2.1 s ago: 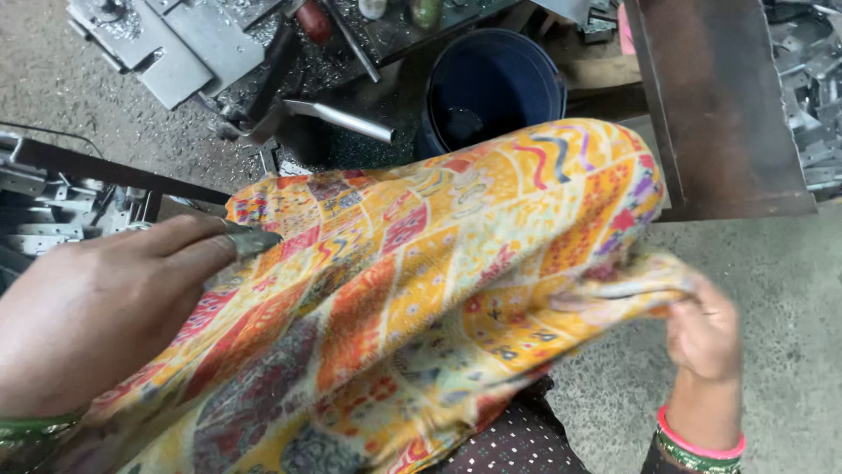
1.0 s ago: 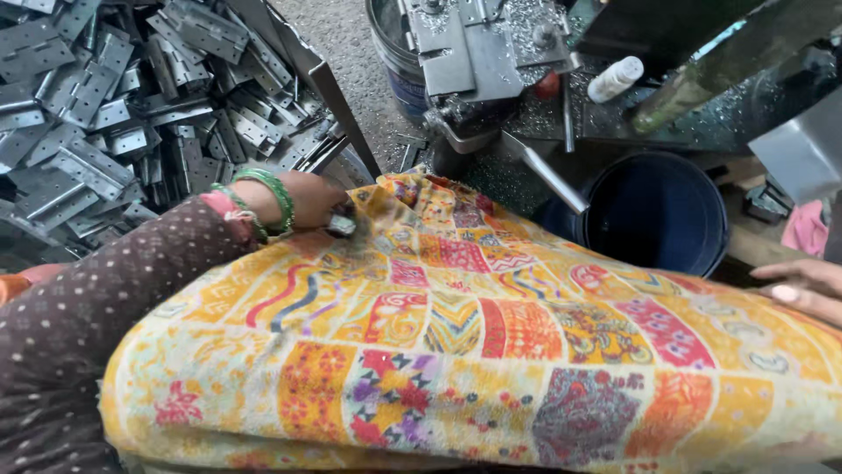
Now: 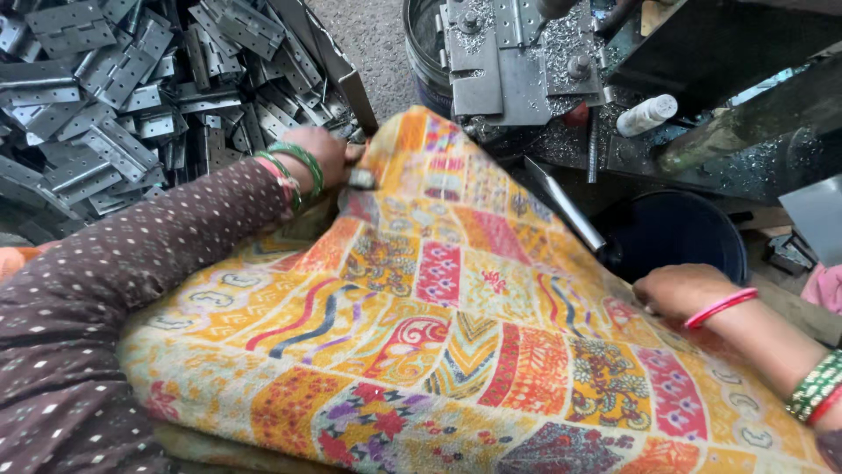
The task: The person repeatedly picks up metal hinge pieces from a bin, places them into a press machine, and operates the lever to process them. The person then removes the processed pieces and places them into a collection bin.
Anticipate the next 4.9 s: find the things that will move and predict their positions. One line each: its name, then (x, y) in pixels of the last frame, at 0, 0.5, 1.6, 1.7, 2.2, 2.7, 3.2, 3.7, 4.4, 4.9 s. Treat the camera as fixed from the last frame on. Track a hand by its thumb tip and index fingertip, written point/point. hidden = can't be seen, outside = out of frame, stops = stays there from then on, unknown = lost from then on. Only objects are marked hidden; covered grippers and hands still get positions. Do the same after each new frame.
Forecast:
metal press lever: (555, 195) (555, 195) (547, 193) (544, 195) (542, 181) (534, 177) (537, 186) (545, 186) (541, 197) (538, 194)
steel hinge: hidden hidden (43, 45) (49, 40) (56, 21) outside outside (488, 83) (493, 112) (497, 106)
left hand: (359, 178)/(352, 160) (298, 127)/(293, 124) (91, 84)/(67, 68) (98, 65)/(54, 37) (95, 27)/(17, 12) outside/(26, 58) outside (462, 95)/(454, 80) (471, 135)/(487, 90) (485, 139)/(494, 110)
right hand: (646, 301)/(648, 300) (625, 306)/(639, 297) (563, 229)/(581, 211) (558, 230)/(576, 206) (561, 224)/(577, 210) (542, 217)/(561, 209) (546, 215)/(561, 208) (544, 208)/(562, 199) (540, 213)/(558, 201) (536, 216)/(554, 206)

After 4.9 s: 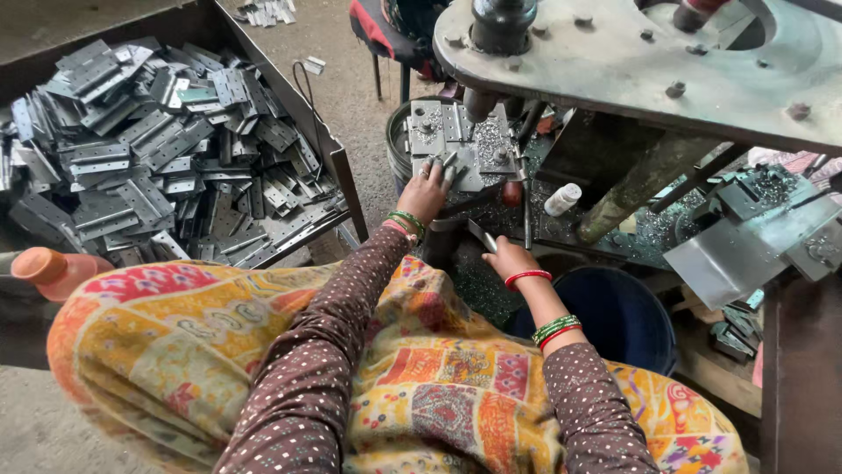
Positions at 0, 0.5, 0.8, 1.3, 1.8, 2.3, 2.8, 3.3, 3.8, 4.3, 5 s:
metal press lever: (480, 234) (485, 222) (488, 220) (492, 232) (490, 265) (492, 253) (494, 239) (494, 245) (489, 261) (489, 233) (490, 238)
steel hinge: (457, 122) (457, 122) (457, 122) (457, 122) (463, 110) (462, 105) (461, 96) hidden hidden hidden hidden
steel hinge: (447, 169) (454, 148) (445, 154) (469, 152) (468, 149) (468, 143) (466, 131) (468, 129) (468, 130) (478, 184) (470, 176)
left hand: (441, 194)/(448, 173) (451, 169)/(457, 143) (437, 171)/(432, 145) (474, 181)/(463, 155) (468, 173)/(462, 161) (467, 159)/(461, 149) (464, 158)/(461, 147) (464, 156)/(461, 151) (466, 154)/(465, 145) (467, 188)/(471, 177) (472, 190)/(461, 166)
right hand: (484, 258)/(501, 252) (490, 243)/(506, 238) (497, 246)/(512, 239) (502, 257)/(515, 251) (491, 280)/(504, 277) (496, 272)/(510, 269) (501, 267)/(516, 263) (498, 267)/(511, 257) (494, 281)/(507, 269) (494, 254)/(511, 248) (491, 258)/(506, 250)

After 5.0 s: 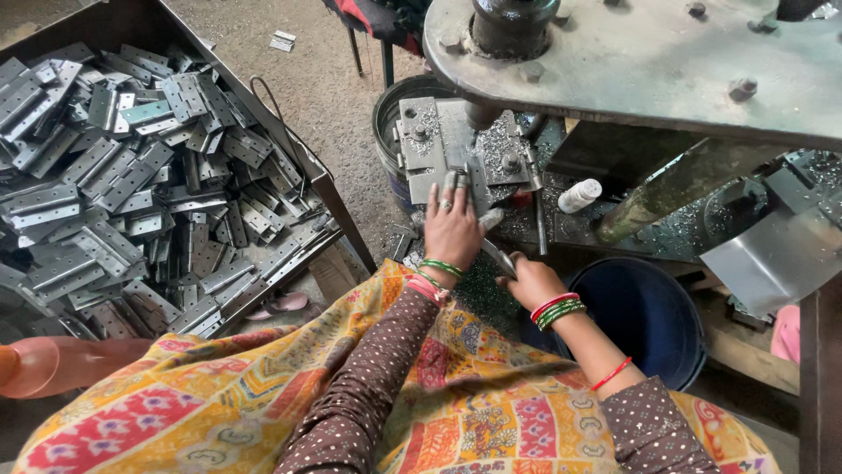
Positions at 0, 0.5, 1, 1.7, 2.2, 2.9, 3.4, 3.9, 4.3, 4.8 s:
metal press lever: (496, 254) (500, 262) (494, 270) (497, 274) (497, 265) (500, 271) (508, 260) (511, 262) (501, 263) (497, 259)
steel hinge: (468, 187) (470, 158) (463, 164) (466, 148) (463, 129) (463, 121) (459, 134) stops
steel hinge: hidden hidden hidden hidden hidden hidden hidden (250, 225) (237, 206) (420, 171)
left hand: (473, 209)/(458, 179) (473, 187)/(463, 166) (468, 191)/(460, 173) (470, 176)/(463, 165) (469, 163)/(463, 154) (469, 172)/(467, 168) (265, 199)/(242, 210) (265, 219)/(249, 217) (239, 217)/(227, 214) (417, 189)/(407, 168)
right hand: (499, 277)/(514, 266) (502, 289)/(516, 276) (502, 292)/(516, 276) (502, 293)/(512, 286) (504, 286)/(517, 266) (500, 298)/(510, 289) (517, 293)/(538, 279) (519, 292)/(539, 280) (510, 294)/(526, 281) (505, 288)/(520, 273)

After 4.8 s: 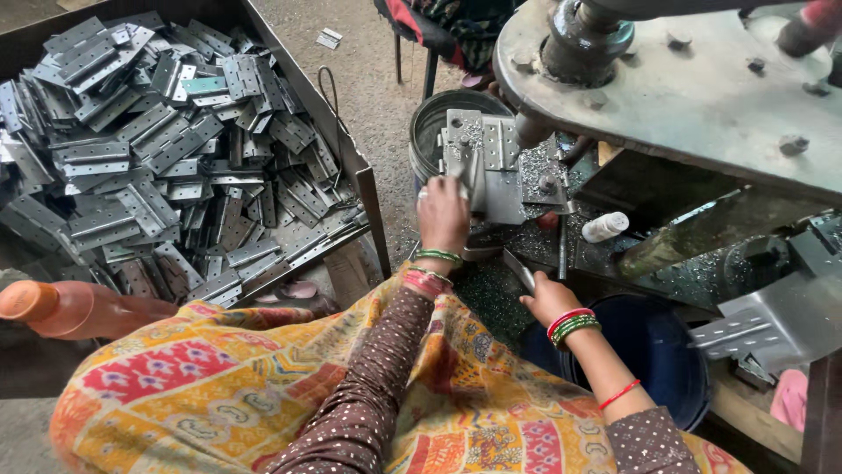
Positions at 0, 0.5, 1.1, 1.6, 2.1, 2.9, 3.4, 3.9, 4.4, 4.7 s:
metal press lever: (518, 269) (518, 269) (517, 271) (516, 286) (513, 286) (505, 294) (509, 291) (514, 268) stops
steel hinge: (500, 144) (500, 144) (500, 144) (506, 130) (501, 117) hidden hidden hidden hidden hidden
steel hinge: (463, 171) (498, 186) (501, 184) (507, 174) (504, 161) (500, 163) (501, 142) (511, 208) (499, 186) (497, 191)
left hand: (457, 188)/(450, 167) (502, 211)/(479, 189) (515, 208)/(496, 188) (518, 201)/(499, 181) (510, 189)/(500, 170) (499, 202)/(495, 195) (498, 177)/(496, 171) (496, 223)/(498, 207) (498, 202)/(494, 179) (505, 215)/(486, 188)
right hand: (522, 298)/(538, 286) (524, 301)/(538, 290) (526, 302)/(539, 288) (514, 310)/(526, 304) (518, 308)/(532, 301) (511, 317)/(526, 306) (510, 313)/(524, 302) (516, 297)/(535, 289) stops

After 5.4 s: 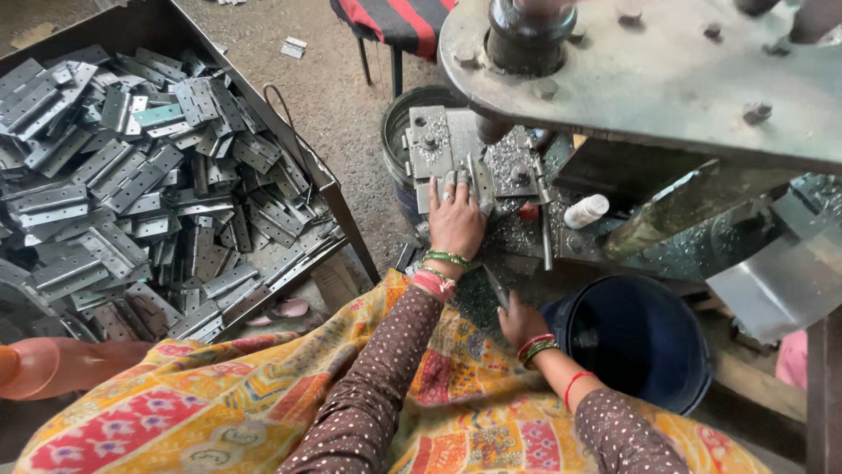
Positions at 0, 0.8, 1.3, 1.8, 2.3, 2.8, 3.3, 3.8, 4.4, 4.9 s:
metal press lever: (495, 286) (500, 280) (500, 290) (507, 286) (507, 268) (510, 276) (506, 277) stops
steel hinge: (472, 182) (473, 170) (473, 165) (472, 144) (468, 152) stops
steel hinge: hidden hidden hidden hidden hidden hidden (266, 247) (332, 151) (474, 208) (476, 201)
left hand: (481, 210)/(470, 192) (472, 197)/(467, 189) (474, 201)/(469, 193) (470, 192)/(466, 176) (295, 219)/(275, 220) (303, 227)/(257, 229) (279, 244)/(266, 244) (342, 169)/(320, 153) (477, 217)/(455, 188) (475, 227)/(469, 206)
right hand: (500, 310)/(511, 303) (505, 311)/(521, 306) (504, 313)/(521, 308) (508, 307)/(524, 294) (512, 294)/(534, 286) (517, 302)/(535, 294) (511, 303)/(527, 293) (507, 305)/(524, 293) stops

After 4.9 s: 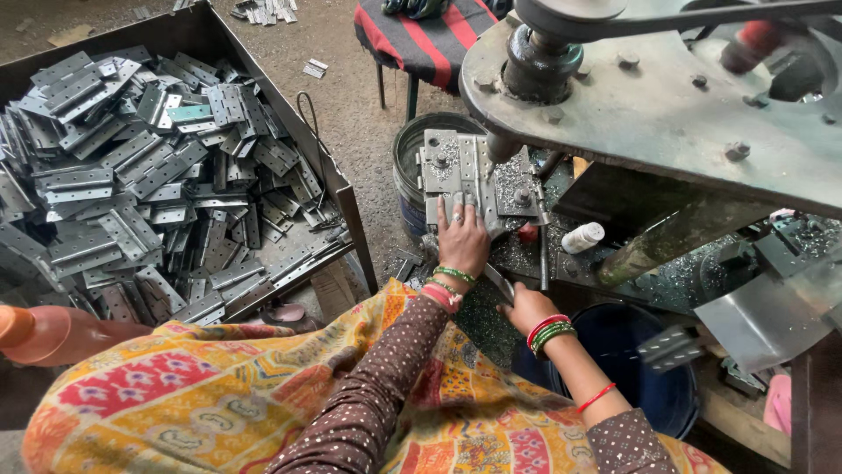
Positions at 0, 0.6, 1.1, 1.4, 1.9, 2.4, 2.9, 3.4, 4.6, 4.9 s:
steel hinge: (475, 157) (474, 152) (476, 155) (478, 138) hidden hidden hidden hidden hidden hidden
steel hinge: (479, 204) (480, 195) (482, 197) (482, 179) (479, 171) (476, 171) (481, 173) (476, 167) (481, 205) (469, 200)
left hand: (477, 228)/(472, 209) (481, 220)/(472, 203) (480, 217)/(476, 206) (482, 206)/(478, 197) (484, 197)/(477, 193) (477, 204)/(472, 200) (478, 208)/(474, 202) (474, 205)/(470, 204) (484, 212)/(478, 201) (468, 211)/(457, 188)

